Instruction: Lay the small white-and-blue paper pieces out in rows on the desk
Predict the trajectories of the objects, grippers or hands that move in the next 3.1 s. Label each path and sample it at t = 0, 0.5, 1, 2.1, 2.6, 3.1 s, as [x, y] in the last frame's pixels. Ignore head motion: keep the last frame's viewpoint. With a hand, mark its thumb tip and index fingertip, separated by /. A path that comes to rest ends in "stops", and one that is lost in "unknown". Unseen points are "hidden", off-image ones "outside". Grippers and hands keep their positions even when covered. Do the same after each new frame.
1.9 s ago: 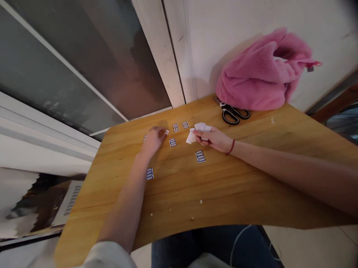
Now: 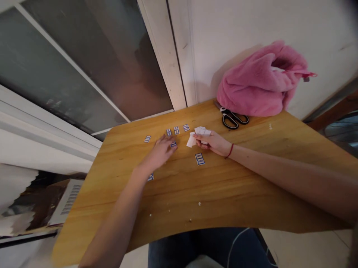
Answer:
white-and-blue paper piece: hidden hidden hidden [162, 134] [163, 152] [160, 150]
left hand: [175, 146]/[177, 139] [176, 149]/[176, 141] [171, 148]/[172, 148] [163, 134]/[161, 131] [163, 149]/[160, 147] [162, 146]/[159, 143]

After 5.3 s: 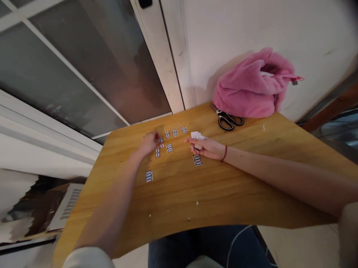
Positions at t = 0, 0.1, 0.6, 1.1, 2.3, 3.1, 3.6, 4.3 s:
bunch of white-and-blue paper pieces: [197, 138] [198, 138] [198, 139] [197, 142] [197, 141] [202, 135] [201, 135] [194, 147]
white-and-blue paper piece: [161, 142] [162, 143] [173, 164] [175, 167] stops
left hand: [162, 142]/[160, 139] [162, 139]/[161, 138] [172, 160]/[171, 160] [177, 154]/[177, 150] [145, 141]/[145, 142] [179, 147]/[180, 149] [174, 142]/[176, 143] [188, 146]/[190, 147]
right hand: [189, 139]/[186, 142] [190, 139]/[186, 142] [191, 135]/[188, 142] [193, 133]/[188, 143] [192, 133]/[187, 144] [198, 128]/[194, 134] [198, 128]/[193, 135] [189, 138]/[188, 160]

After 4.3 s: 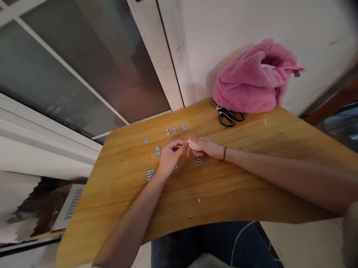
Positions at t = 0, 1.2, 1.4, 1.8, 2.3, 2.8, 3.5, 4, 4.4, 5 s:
bunch of white-and-blue paper pieces: [194, 144] [197, 136] [198, 134] [202, 130] [210, 121] [211, 121] [204, 128] [203, 126] [201, 131] [198, 135]
white-and-blue paper piece: hidden [184, 144] [184, 142] [183, 142] [183, 144] [192, 141] stops
white-and-blue paper piece: hidden [188, 143] [189, 141] [189, 134] [197, 124] [198, 123] [189, 132] [186, 161] stops
left hand: [188, 144]/[189, 144] [183, 142]/[180, 140] [182, 142]/[178, 141] [180, 142]/[178, 141] [179, 142]/[181, 140] [190, 137]/[198, 133] [191, 131]/[187, 133] [185, 157]/[183, 157] [189, 141]/[188, 140] [191, 131]/[191, 132]
right hand: [189, 135]/[188, 158] [186, 139]/[192, 147] [187, 136]/[192, 144] [191, 129]/[196, 139] [198, 119]/[205, 127] [200, 118]/[205, 127] [192, 130]/[198, 134] [195, 126]/[194, 136] [198, 119]/[193, 137] [193, 127]/[192, 142]

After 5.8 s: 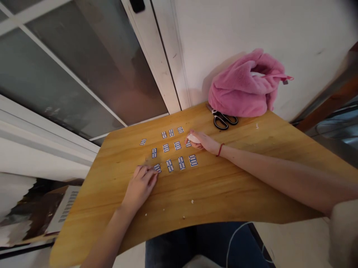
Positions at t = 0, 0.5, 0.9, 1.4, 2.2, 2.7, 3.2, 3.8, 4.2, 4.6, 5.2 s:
bunch of white-and-blue paper pieces: [193, 138] [181, 182] [182, 221] [183, 216] [180, 202] [179, 204] [178, 200] [182, 187] [179, 189] [179, 188] [179, 186]
white-and-blue paper piece: hidden hidden hidden hidden [165, 195] [153, 137] stops
white-and-blue paper piece: hidden hidden hidden hidden hidden hidden hidden [172, 185] [168, 186] [157, 172] [143, 156]
left hand: [156, 175]/[158, 174] [159, 191]/[162, 183] [177, 216]/[179, 220] [175, 216]/[178, 218] [158, 195]/[157, 200] [152, 137]/[153, 138] [151, 143]/[152, 139] [173, 187]/[172, 193] [167, 184]/[158, 189] [141, 154]/[141, 155] [150, 167]/[155, 164]
right hand: [189, 130]/[186, 144] [177, 166]/[173, 185] [175, 210]/[176, 231] [174, 206]/[181, 230] [174, 189]/[179, 214] [174, 191]/[179, 216] [172, 188]/[178, 211] [177, 176]/[175, 197] [173, 178]/[178, 200] [173, 178]/[179, 199] [175, 175]/[179, 195]

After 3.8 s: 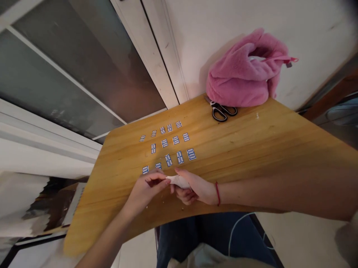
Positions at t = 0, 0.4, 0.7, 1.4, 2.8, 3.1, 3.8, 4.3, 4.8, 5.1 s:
bunch of white-and-blue paper pieces: [180, 181] [176, 183] [177, 182] [177, 179] [177, 186] [177, 187] [181, 167] [175, 154] [157, 155] [157, 158]
white-and-blue paper piece: [170, 179] [165, 180] [155, 167] [143, 152] stops
left hand: [170, 180]/[170, 187] [164, 178]/[156, 184] [140, 151]/[140, 151] [148, 163]/[153, 159] [196, 133]/[194, 137] [204, 133]/[203, 136] [168, 164]/[172, 160] [165, 166]/[168, 157] [152, 158]/[156, 157] [152, 157]/[156, 155]
right hand: [174, 170]/[173, 191] [171, 172]/[176, 193] [171, 172]/[176, 192] [173, 169]/[177, 188] [167, 177]/[170, 196] [167, 178]/[171, 198] [176, 154]/[174, 175] [170, 150]/[172, 156] [153, 157]/[162, 150] [154, 155]/[161, 157]

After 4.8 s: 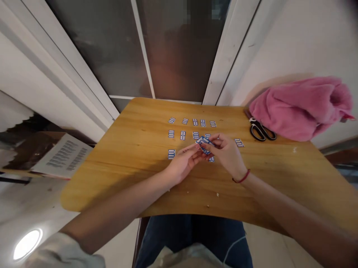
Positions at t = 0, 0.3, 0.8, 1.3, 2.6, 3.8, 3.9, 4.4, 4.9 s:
bunch of white-and-blue paper pieces: [205, 144] [203, 147] [203, 150] [196, 147] [206, 157] [206, 163] stops
white-and-blue paper piece: hidden [210, 139] [209, 140] [223, 125] stops
white-and-blue paper piece: hidden hidden hidden hidden hidden [205, 155] [206, 155] [241, 154] [241, 155]
left hand: [201, 145]/[204, 146] [199, 144]/[202, 144] [204, 148]/[208, 148] [202, 146]/[201, 147] [212, 157]/[210, 159] [213, 159]/[213, 161] [214, 160]/[213, 162] [215, 163]/[212, 166] [211, 160]/[212, 162]
right hand: [202, 144]/[207, 141] [206, 142]/[205, 147] [211, 141]/[201, 137] [223, 125]/[218, 123] [238, 115]/[235, 123] [208, 159]/[209, 159] [211, 159]/[212, 161] [238, 152]/[236, 145] [236, 156]/[234, 150]

